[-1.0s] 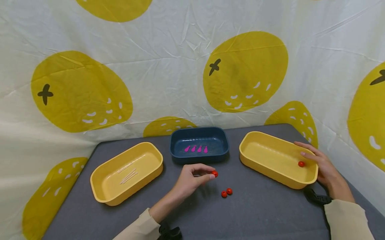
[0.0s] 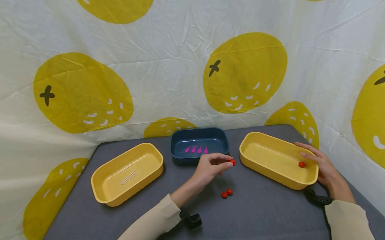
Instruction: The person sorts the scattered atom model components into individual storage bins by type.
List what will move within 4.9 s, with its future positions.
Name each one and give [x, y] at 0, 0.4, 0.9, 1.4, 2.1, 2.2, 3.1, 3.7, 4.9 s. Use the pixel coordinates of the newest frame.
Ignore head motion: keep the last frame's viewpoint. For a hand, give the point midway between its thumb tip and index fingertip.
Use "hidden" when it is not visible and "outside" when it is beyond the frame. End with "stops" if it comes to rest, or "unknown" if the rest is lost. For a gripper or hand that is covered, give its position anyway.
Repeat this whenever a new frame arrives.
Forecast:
small red atom ball: [232, 163] [240, 158] [247, 152] [258, 148] [273, 145] [274, 146] [287, 149] [287, 156] [281, 158]
left hand: [237, 162] [244, 159] [252, 154] [262, 149] [277, 146] [278, 146] [292, 151] [292, 157] [286, 159]

